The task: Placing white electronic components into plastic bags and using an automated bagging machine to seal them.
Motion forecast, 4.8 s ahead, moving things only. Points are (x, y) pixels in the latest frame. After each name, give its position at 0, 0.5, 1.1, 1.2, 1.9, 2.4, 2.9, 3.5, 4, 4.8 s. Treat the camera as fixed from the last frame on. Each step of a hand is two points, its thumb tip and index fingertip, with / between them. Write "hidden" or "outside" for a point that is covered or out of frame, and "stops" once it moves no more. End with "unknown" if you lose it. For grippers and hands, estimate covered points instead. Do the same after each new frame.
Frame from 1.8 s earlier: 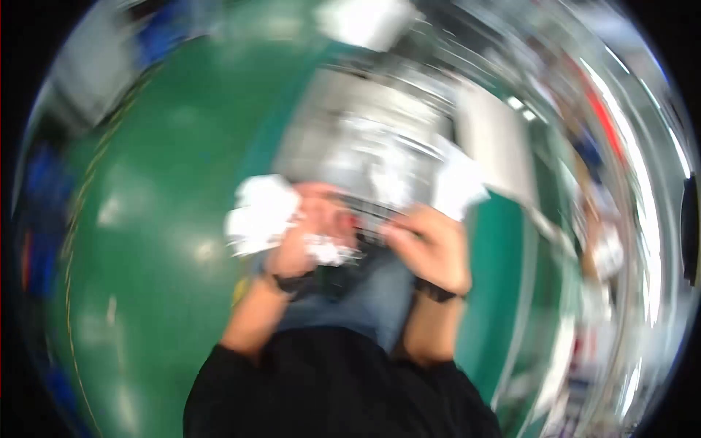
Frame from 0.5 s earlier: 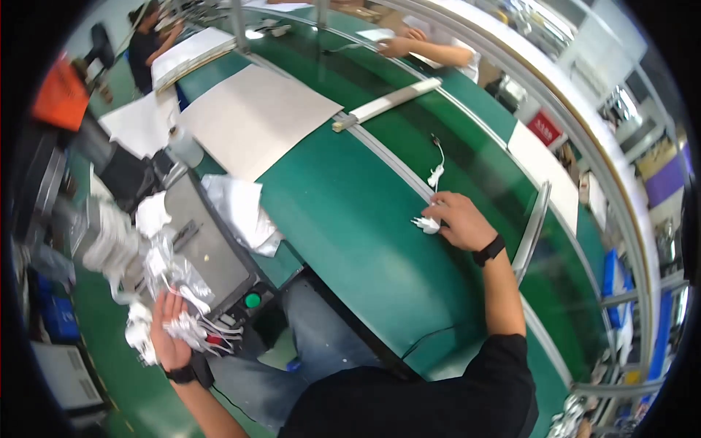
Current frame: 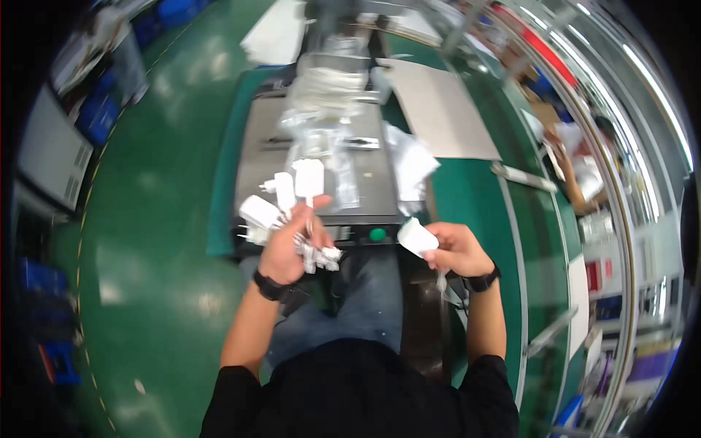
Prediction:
bunch of white chargers: (268, 214) (226, 296) (206, 272) (209, 269) (215, 250) (215, 270) (236, 281) (223, 317) (381, 291) (540, 426)
white charger with cable: (417, 238) (314, 144) (307, 149) (307, 149) (307, 149) (305, 158) (302, 168) (245, 263) hidden hidden
left hand: (300, 209)/(322, 201) (247, 294)/(275, 272) (235, 255)/(246, 241) (237, 250)/(248, 238) (230, 238)/(240, 229) (246, 255)/(254, 266) (268, 262)/(293, 255) (211, 251)/(222, 214) (259, 158)/(304, 153) (372, 399)/(396, 385)
right hand: (423, 244)/(418, 241) (315, 153)/(321, 146) (329, 174)/(334, 167) (357, 196)/(360, 197) (350, 252)/(359, 241) (314, 197)/(329, 182) (317, 203)/(317, 199) (247, 300)/(238, 245) (296, 240)/(283, 185) (562, 377)/(569, 380)

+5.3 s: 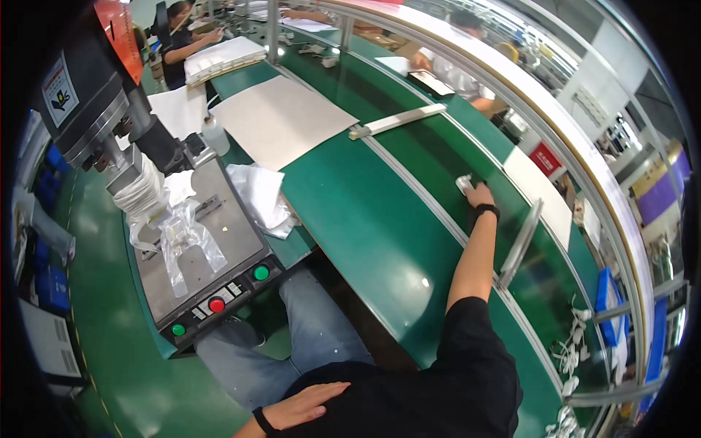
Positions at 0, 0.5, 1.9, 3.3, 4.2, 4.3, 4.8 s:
white charger with cable: (466, 184) (468, 131) (183, 223) hidden (174, 227) stops
left hand: (325, 413)/(346, 387) (343, 397)/(354, 373) (293, 413)/(308, 391) (254, 389)/(272, 371) (291, 385)/(305, 374) (292, 385)/(305, 375) (291, 387)/(300, 381)
right hand: (465, 186)/(475, 184) (476, 146)/(467, 146) (182, 253)/(177, 225) (178, 272)/(213, 278) (241, 220)/(278, 228) (241, 218)/(278, 226) (248, 205)/(283, 214)

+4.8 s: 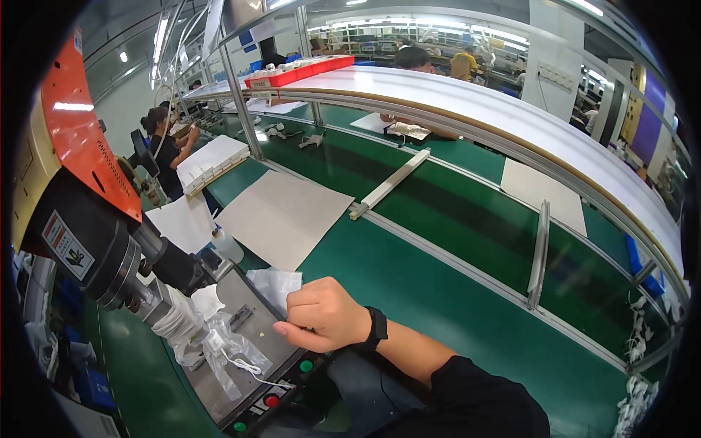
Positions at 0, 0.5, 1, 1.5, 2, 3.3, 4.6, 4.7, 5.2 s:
left hand: outside outside outside outside outside (351, 426)/(346, 425) unknown
right hand: (281, 326)/(313, 325) (278, 326)/(312, 326) (276, 333)/(305, 331) (273, 342)/(303, 338) (291, 329)/(312, 330) (475, 402)/(433, 377) (356, 437)/outside (352, 437)/outside (332, 430)/outside

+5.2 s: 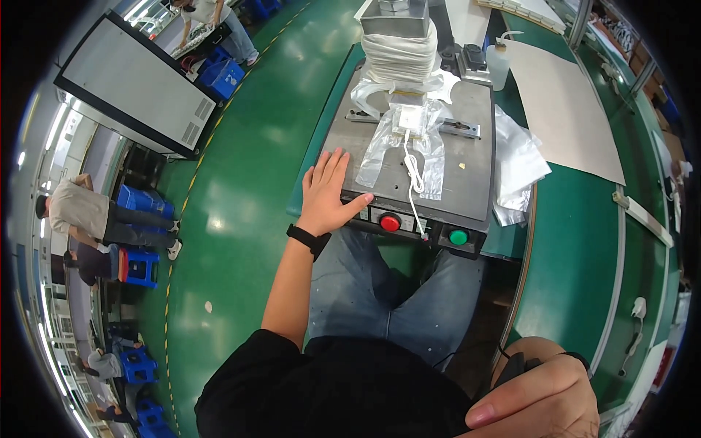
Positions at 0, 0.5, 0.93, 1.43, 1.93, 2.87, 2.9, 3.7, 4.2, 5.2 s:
left hand: (369, 198)/(344, 155) (358, 195)/(340, 154) (354, 196)/(339, 154) (352, 195)/(341, 151) (354, 200)/(344, 152) stops
right hand: outside/(413, 392) outside/(519, 355) (480, 250)/(510, 188) (479, 237)/(501, 185) unknown

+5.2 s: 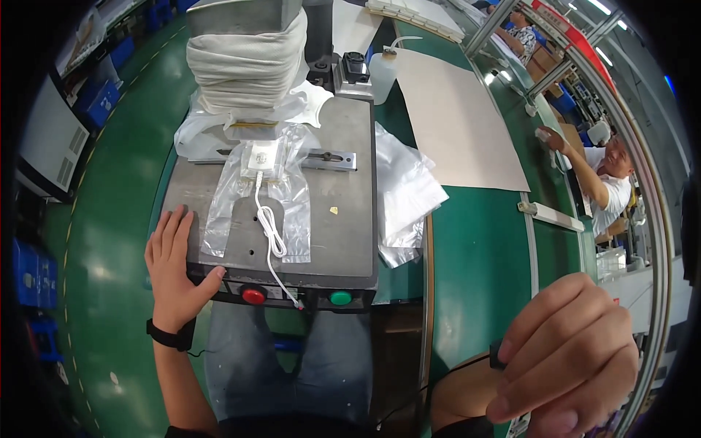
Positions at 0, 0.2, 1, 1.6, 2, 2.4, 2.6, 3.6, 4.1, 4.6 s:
white charger with cable: (262, 157) (262, 157) (262, 157) (264, 145) (243, 261) (154, 351) (159, 323) (144, 290) (154, 249) (173, 196)
white charger with cable: hidden hidden (541, 370) (611, 386) (400, 268) (281, 147) (277, 156) (264, 150) hidden hidden
white charger with cable: hidden hidden (573, 328) (573, 328) (573, 328) (573, 328) (573, 328) (573, 328) (573, 328) (539, 323)
left hand: (213, 272)/(188, 216) (215, 263)/(196, 205) (210, 252)/(201, 211) (251, 170)/(264, 172) (221, 281)/(223, 302) (188, 356)/(222, 371) (188, 330)/(220, 346) (171, 275)/(192, 280) (226, 297)/(248, 316) (212, 198)/(232, 191)
right hand: outside/(518, 434) outside (552, 362)/(558, 359) (604, 389)/(618, 372) (398, 292)/(391, 236) (279, 152)/(290, 136) (280, 147)/(291, 133) (324, 304)/(332, 309) outside (537, 329)/(544, 315)

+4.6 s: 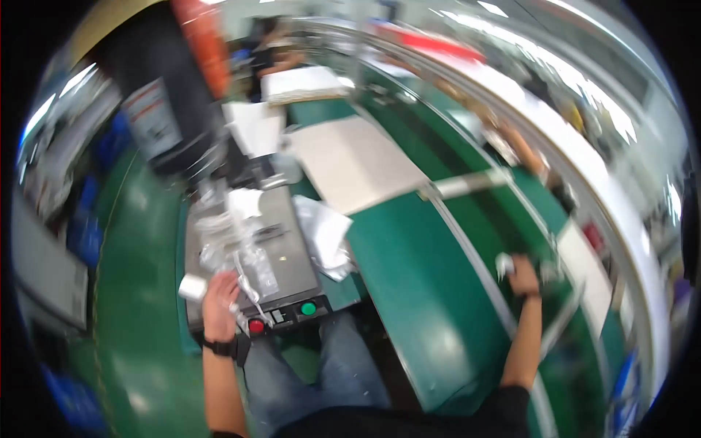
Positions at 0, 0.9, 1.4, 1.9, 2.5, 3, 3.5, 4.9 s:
white charger with cable: (193, 288) (187, 372) (200, 396) (192, 361) (189, 362) (185, 361) (186, 361) (191, 367)
white charger with cable: hidden (186, 373) (200, 395) (196, 361) (195, 360) (192, 359) (193, 359) (198, 363)
white charger with cable: (505, 265) (232, 247) (231, 248) (222, 251) stops
left hand: (215, 282)/(225, 275) (201, 360)/(221, 361) (213, 378)/(225, 378) (212, 340)/(219, 338) (211, 339)/(218, 339) (206, 338)/(214, 338) (209, 338)/(216, 338) (212, 344)/(220, 344)
right hand: (509, 270)/(509, 257) (250, 249)/(251, 248) (241, 261)/(247, 236) (301, 301)/(310, 309) (299, 311)/(308, 316) (295, 312)/(303, 315) (297, 312)/(305, 316) (269, 268)/(276, 261)

